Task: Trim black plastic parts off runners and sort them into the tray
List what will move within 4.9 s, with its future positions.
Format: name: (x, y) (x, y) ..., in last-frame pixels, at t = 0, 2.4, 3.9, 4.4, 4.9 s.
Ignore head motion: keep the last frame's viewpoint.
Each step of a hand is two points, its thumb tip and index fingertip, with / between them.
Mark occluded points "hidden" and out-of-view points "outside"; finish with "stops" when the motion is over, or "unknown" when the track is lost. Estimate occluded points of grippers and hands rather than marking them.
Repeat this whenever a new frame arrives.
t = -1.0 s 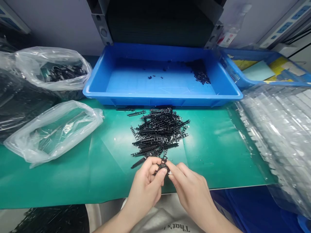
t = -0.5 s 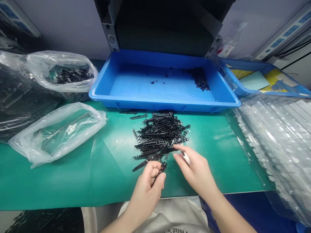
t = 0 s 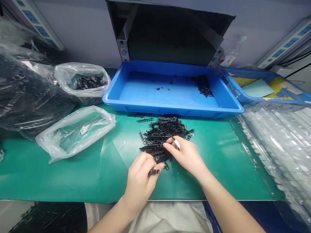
white-handled trimming knife: (176, 142) (168, 149) (168, 170) (167, 170) (167, 164)
bunch of black plastic strips: (154, 172) hidden (149, 166) (149, 166) (147, 165)
right hand: (164, 143)/(168, 148) (165, 150)/(164, 146) (170, 173)/(161, 160) (169, 172)/(161, 161) (168, 163)/(163, 150)

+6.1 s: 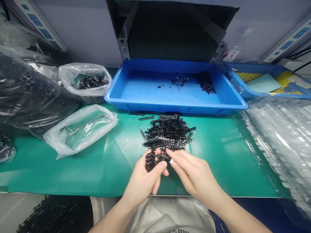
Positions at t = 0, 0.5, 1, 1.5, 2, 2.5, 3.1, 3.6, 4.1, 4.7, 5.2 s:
white-handled trimming knife: (172, 161) (170, 162) (169, 162) (184, 146) (192, 141) (179, 155) (174, 160) (172, 160) (181, 157) (177, 160) (164, 142)
bunch of black plastic strips: (151, 161) (150, 161) (151, 161) (146, 158) (135, 150) (154, 155) (154, 156) (152, 156) (155, 160) (153, 162) (133, 160)
left hand: (165, 159)/(162, 155) (164, 159)/(162, 158) (164, 157)/(161, 156) (158, 155)/(156, 156) (152, 147)/(150, 152) (169, 155)/(164, 150) (169, 156)/(164, 149) (168, 155)/(164, 153) (169, 158)/(164, 157) (165, 161)/(162, 157) (145, 158)/(143, 163)
right hand: (174, 163)/(164, 152) (173, 164)/(164, 153) (173, 163)/(164, 153) (174, 145)/(173, 135) (183, 142)/(178, 138) (180, 156)/(170, 145) (176, 161)/(168, 150) (174, 161)/(166, 151) (171, 156)/(168, 153) (167, 158)/(161, 157) (157, 145)/(158, 137)

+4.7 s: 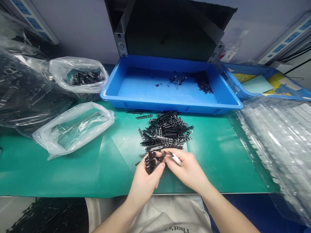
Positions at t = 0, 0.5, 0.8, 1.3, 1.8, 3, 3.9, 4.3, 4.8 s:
white-handled trimming knife: (175, 159) (162, 141) (164, 138) (184, 155) (168, 158) (162, 161) (169, 143) (184, 147) (175, 154)
bunch of black plastic strips: (152, 162) (131, 160) (131, 158) (135, 152) (146, 154) (146, 156) (132, 152) (130, 154) (148, 153)
left hand: (163, 160)/(160, 157) (143, 157)/(141, 163) (142, 153)/(139, 162) (150, 152)/(151, 150) (160, 156)/(156, 163) (157, 156)/(152, 162) (145, 150)/(145, 152) (146, 151)/(143, 154) (162, 154)/(163, 160)
right hand: (166, 157)/(160, 157) (155, 144)/(156, 136) (157, 140)/(155, 135) (170, 155)/(162, 154) (169, 159)/(159, 147) (165, 164)/(157, 153) (165, 145)/(165, 140) (171, 151)/(177, 155) (175, 153)/(164, 148)

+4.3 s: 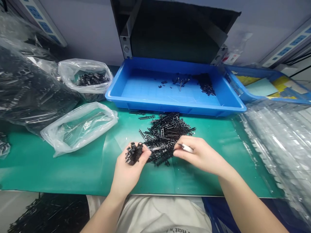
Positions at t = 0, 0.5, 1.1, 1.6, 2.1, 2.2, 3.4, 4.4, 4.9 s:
white-handled trimming knife: (186, 148) (177, 154) (172, 162) (172, 163) (171, 163) (171, 162) (184, 138) (188, 147) (189, 152)
bunch of black plastic strips: (134, 153) (150, 153) (151, 156) (151, 156) (151, 157) (151, 157) (146, 157) (154, 158) (152, 156)
left hand: (149, 151)/(146, 154) (164, 155)/(165, 161) (164, 157)/(162, 168) (163, 157)/(163, 168) (164, 159)/(162, 167) (164, 159)/(161, 169) (159, 156)/(159, 161) (165, 151)/(163, 151) (166, 154)/(166, 158)
right hand: (173, 152)/(179, 155) (178, 154)/(166, 148) (174, 164)/(165, 155) (175, 166)/(165, 156) (173, 165)/(165, 156) (173, 166)/(165, 156) (179, 139)/(177, 134) (172, 142)/(174, 143) (173, 148)/(172, 150)

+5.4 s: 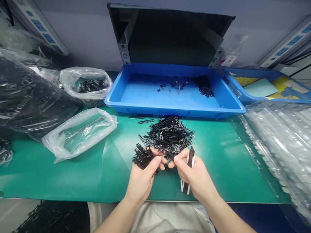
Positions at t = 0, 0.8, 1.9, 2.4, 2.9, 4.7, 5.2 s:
white-handled trimming knife: (188, 168) (177, 162) (168, 162) (195, 167) (201, 170) (196, 171) (192, 170)
bunch of black plastic strips: (143, 157) (150, 160) (151, 158) (81, 119) (100, 119) hidden (103, 148)
clear plastic bag: (80, 134) (80, 134) (80, 134) (80, 134) (80, 134) hidden (91, 144)
left hand: (161, 156)/(158, 154) (164, 161)/(165, 163) (162, 160)/(163, 167) (88, 124)/(86, 121) (107, 122)/(102, 122) unknown
right hand: (174, 156)/(175, 164) (178, 164)/(168, 152) (173, 163)/(163, 153) (186, 166)/(180, 154) (193, 167)/(186, 158) (190, 170)/(182, 162) (186, 169)/(178, 161)

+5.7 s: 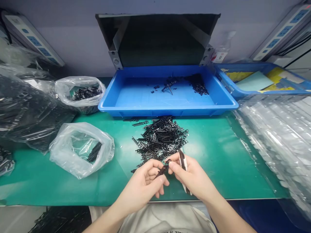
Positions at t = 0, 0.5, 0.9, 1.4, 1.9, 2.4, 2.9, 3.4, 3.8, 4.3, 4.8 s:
white-handled trimming knife: (183, 167) (173, 172) (169, 175) (167, 175) (175, 172) (180, 166) (176, 164) (167, 173) (166, 173) (176, 166) (183, 166)
small bunch of black plastic strips: (163, 170) (161, 167) (161, 169) (160, 168) (134, 161) (145, 175) (152, 169) (149, 170) (149, 169) (148, 168) (135, 160)
left hand: (165, 175)/(164, 173) (161, 169)/(162, 169) (160, 171)/(159, 170) (161, 168)/(158, 170) (146, 161)/(142, 158) (153, 172)/(151, 174) (162, 172)/(158, 169) (159, 170)/(157, 164) (159, 168)/(158, 166) (156, 166)/(156, 166) (142, 162)/(138, 167)
right hand: (168, 161)/(166, 163) (175, 174)/(165, 161) (171, 177)/(162, 165) (170, 177)/(161, 164) (173, 175)/(166, 162) (170, 165)/(166, 159) (165, 164)/(158, 162) (168, 174)/(159, 164) (168, 174)/(159, 164) (173, 168)/(169, 157) (174, 167)/(173, 166)

